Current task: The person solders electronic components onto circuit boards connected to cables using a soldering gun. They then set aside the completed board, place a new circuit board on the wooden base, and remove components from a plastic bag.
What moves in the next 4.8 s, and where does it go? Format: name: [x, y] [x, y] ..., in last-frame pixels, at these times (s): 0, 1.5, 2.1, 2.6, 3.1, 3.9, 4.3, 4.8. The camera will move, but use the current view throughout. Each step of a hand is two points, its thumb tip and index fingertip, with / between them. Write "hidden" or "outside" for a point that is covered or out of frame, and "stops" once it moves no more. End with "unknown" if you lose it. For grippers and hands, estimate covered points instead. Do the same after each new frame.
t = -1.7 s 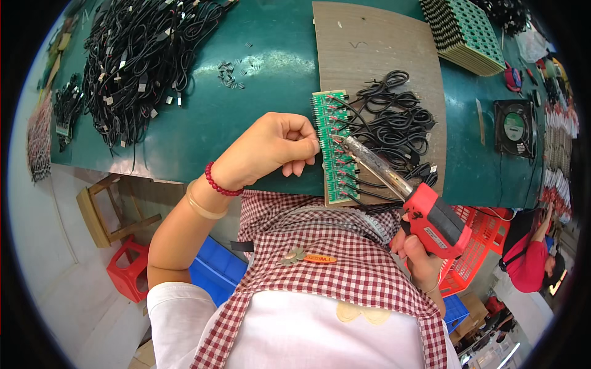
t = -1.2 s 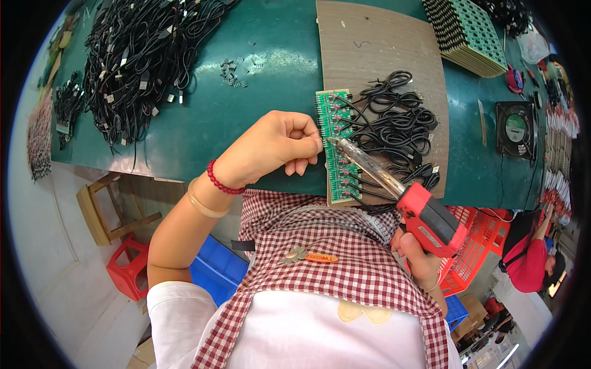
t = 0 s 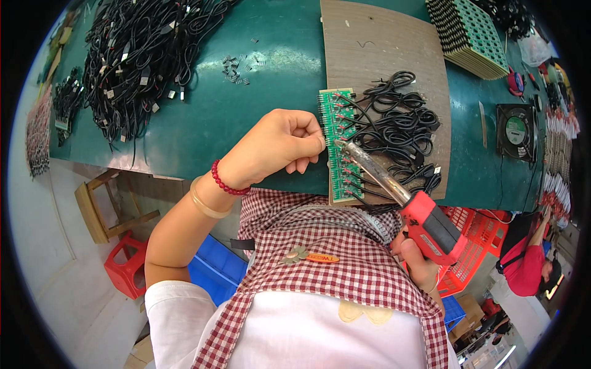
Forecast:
red soldering gun: [423, 214] [433, 177] [435, 190] [434, 220] [422, 218] [418, 221] [420, 218] [422, 223]
right hand: [399, 241]/[395, 247] [374, 228]/[395, 182] [395, 224]/[403, 191] [416, 249]/[414, 217] [404, 250]/[402, 226] [401, 250]/[395, 242] [403, 247]/[400, 228] [404, 248]/[400, 240]

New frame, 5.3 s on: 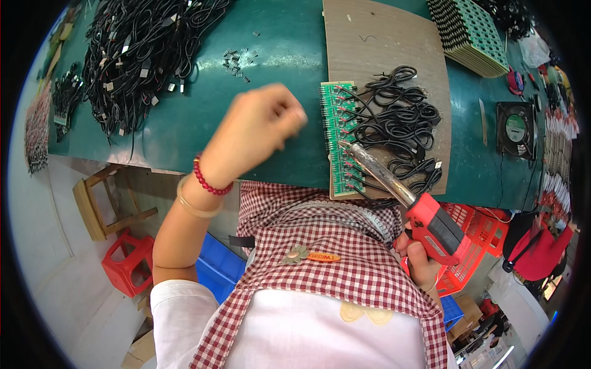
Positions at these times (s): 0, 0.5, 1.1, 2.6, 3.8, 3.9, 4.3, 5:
red soldering gun: [426, 216] [451, 211] [428, 195] [461, 157] [419, 216] stops
left hand: [298, 113]/[291, 114] [247, 72]/[240, 71] [376, 232]/[372, 226] [315, 147]/[311, 153] [326, 149]/[319, 154] stops
right hand: [406, 245]/[404, 234] [432, 243]/[428, 208] [379, 238]/[390, 199] [438, 185]/[429, 158] [396, 248]/[394, 238] [396, 250]/[394, 241] stops

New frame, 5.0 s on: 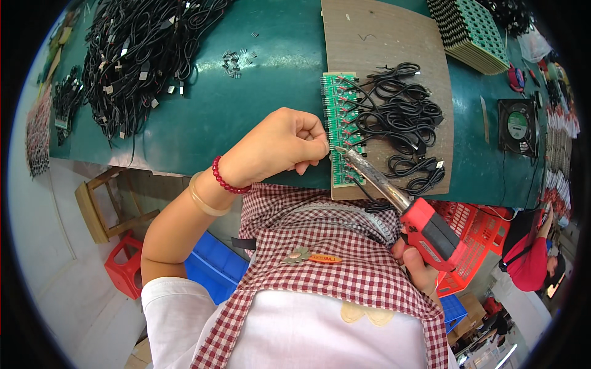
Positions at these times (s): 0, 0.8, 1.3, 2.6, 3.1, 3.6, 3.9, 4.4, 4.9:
red soldering gun: [422, 220] [484, 212] [494, 198] [465, 165] [471, 182] [440, 184] [427, 182] [442, 206] [429, 217]
green circuit board with black cables: [344, 130] [344, 130] [333, 124] [340, 128] stops
left hand: [329, 148]/[320, 154] [330, 140]/[320, 146] [314, 118]/[310, 128] [246, 77]/[243, 72] [363, 222]/[365, 217] [382, 227]/[376, 221] [368, 222]/[367, 219] [323, 157]/[318, 164] [325, 159]/[318, 166]
right hand: [401, 250]/[399, 244] [469, 234]/[458, 204] [487, 216]/[470, 192] [463, 187]/[436, 170] [418, 220]/[433, 183] [388, 229]/[406, 189] [380, 224]/[396, 187] [419, 239]/[420, 210] [407, 248]/[411, 223]

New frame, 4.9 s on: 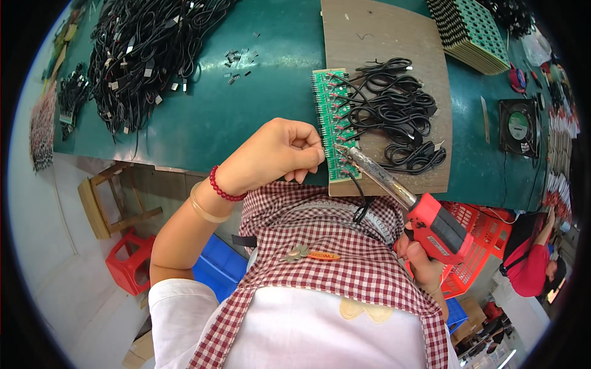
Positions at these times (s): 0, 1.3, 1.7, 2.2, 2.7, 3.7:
red soldering gun: [428, 216] [421, 224] [427, 223] [451, 216] [430, 191] [432, 194]
left hand: [323, 156]/[316, 163] [323, 156]/[317, 161] [321, 155]/[316, 160] [253, 61]/[247, 57] [364, 217]/[358, 212] [328, 185]/[327, 191]
right hand: [405, 247]/[409, 222] [394, 254]/[398, 243] [402, 251]/[402, 241] [427, 242]/[427, 217] [383, 232]/[401, 192] [390, 227]/[401, 201]

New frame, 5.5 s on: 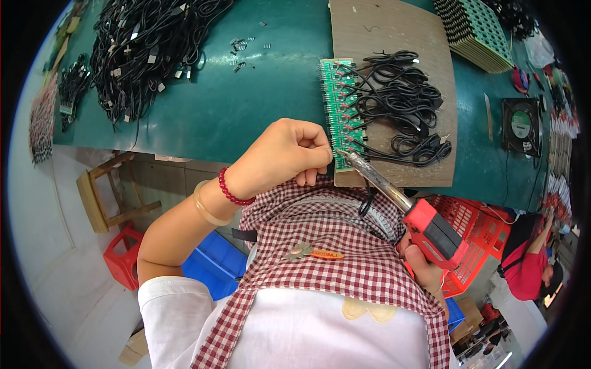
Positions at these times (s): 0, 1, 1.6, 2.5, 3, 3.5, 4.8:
red soldering gun: [423, 220] [438, 222] [476, 208] [431, 188] [478, 186] hidden [425, 220]
left hand: [328, 156]/[325, 162] [321, 145]/[315, 152] [272, 55]/[274, 47] [374, 227]/[371, 226] [358, 208]/[357, 209] [329, 158]/[322, 166] [327, 153]/[322, 158]
right hand: [401, 251]/[402, 243] [414, 251]/[418, 227] [446, 236]/[447, 206] [383, 234]/[394, 196] [438, 218]/[454, 186] unknown

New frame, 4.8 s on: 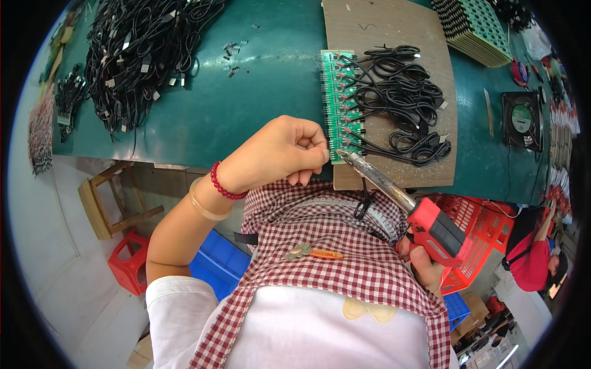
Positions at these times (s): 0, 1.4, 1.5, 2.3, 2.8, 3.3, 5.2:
red soldering gun: [427, 220] [430, 225] [427, 223] [472, 220] [517, 233] [525, 213] [527, 178]
green circuit board with black cables: [343, 107] [343, 107] [343, 107] [344, 108] [459, 153] [24, 130] hidden
left hand: [326, 157]/[321, 162] [324, 157]/[320, 161] [324, 157]/[320, 161] [323, 141]/[324, 142] [471, 159]/[444, 125] [26, 152]/[27, 135] unknown
right hand: [407, 250]/[405, 238] [402, 254]/[403, 245] [406, 251]/[406, 241] [454, 245]/[451, 214] [508, 237]/[507, 211] [515, 218]/[512, 193] [530, 178]/[524, 171]

